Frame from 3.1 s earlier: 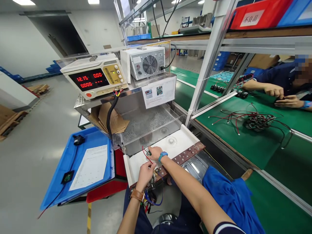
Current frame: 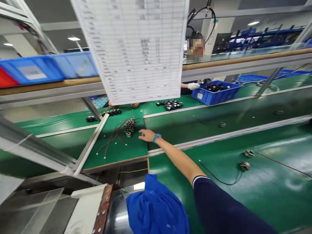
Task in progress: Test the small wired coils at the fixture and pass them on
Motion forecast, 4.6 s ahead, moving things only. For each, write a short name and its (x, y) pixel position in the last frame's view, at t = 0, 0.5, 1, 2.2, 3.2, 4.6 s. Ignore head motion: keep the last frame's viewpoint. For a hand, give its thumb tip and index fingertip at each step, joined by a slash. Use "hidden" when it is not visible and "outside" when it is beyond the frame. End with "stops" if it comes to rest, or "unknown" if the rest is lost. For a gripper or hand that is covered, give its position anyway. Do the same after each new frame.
small coil with red and black wires: (222, 125) (219, 125) (181, 127) hidden outside outside
right hand: (142, 137)/(141, 131) (214, 125)/(218, 122) (177, 131)/(174, 127) outside outside outside

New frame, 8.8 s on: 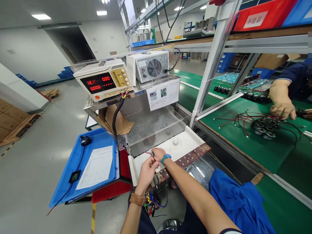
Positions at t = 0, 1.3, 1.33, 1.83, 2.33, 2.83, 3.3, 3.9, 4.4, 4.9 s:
small coil with red and black wires: (153, 154) (151, 156) (151, 157) (152, 156) (184, 133) (266, 127) hidden hidden hidden hidden
small coil with red and black wires: hidden hidden hidden hidden hidden outside outside outside (162, 154) (147, 155)
left hand: (160, 161)/(159, 163) (159, 165)/(159, 167) (159, 165)/(160, 166) (160, 163)/(160, 166) (172, 149)/(167, 148) (194, 142)/(190, 138) unknown
right hand: (152, 157)/(153, 153) (151, 158)/(152, 153) (151, 158)/(152, 153) (151, 157)/(152, 153) (180, 134)/(183, 132) (259, 130)/(270, 130) outside (301, 178)/(299, 162) (157, 157)/(160, 151) (147, 156)/(153, 151)

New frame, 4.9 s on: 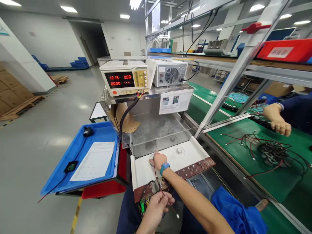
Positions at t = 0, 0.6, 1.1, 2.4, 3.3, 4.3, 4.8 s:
small coil with red and black wires: (154, 158) (156, 158) (156, 159) (158, 158) (156, 160) outside (304, 164)
left hand: (169, 193)/(171, 198) (151, 186)/(151, 183) (131, 170)/(130, 173) (164, 171)/(163, 172) (164, 172)/(162, 173) (238, 153)/(238, 156) (268, 171)/(257, 159)
right hand: (150, 160)/(156, 155) (154, 162)/(156, 157) (155, 163)/(156, 158) (155, 162)/(157, 157) (155, 162)/(155, 157) (288, 166)/(294, 169) (263, 157)/(291, 162)

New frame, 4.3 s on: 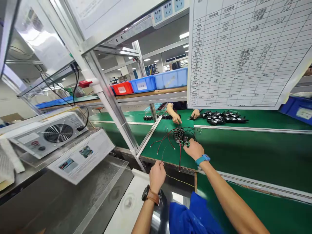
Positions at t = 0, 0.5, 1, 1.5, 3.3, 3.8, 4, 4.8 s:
bunch of wired coils: (180, 136) (181, 136) (179, 134) (178, 129) (177, 126) stops
left hand: (160, 164)/(163, 164) (182, 159)/(174, 154) (158, 140)/(160, 140) (171, 138)/(168, 131) (209, 217)/(204, 201) outside outside outside
right hand: (185, 145)/(189, 144) (178, 146)/(187, 138) (176, 139)/(185, 132) (176, 133)/(183, 127) outside outside outside outside

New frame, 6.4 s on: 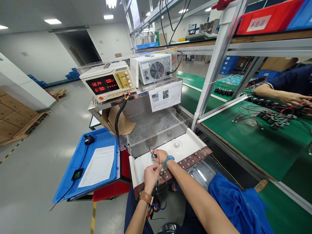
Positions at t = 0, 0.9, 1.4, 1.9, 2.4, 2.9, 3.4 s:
small coil with red and black wires: (154, 155) (153, 155) (154, 156) (187, 134) (276, 123) hidden hidden
left hand: (161, 165)/(161, 168) (159, 166)/(161, 169) (159, 166)/(161, 169) (173, 145)/(170, 146) (220, 121)/(217, 117) (195, 156)/(193, 149) (196, 156)/(193, 151)
right hand: (153, 159)/(152, 154) (153, 160)/(152, 155) (153, 160)/(151, 155) (184, 136)/(186, 133) (270, 124)/(275, 128) (270, 140)/(269, 140) (227, 196)/(247, 190)

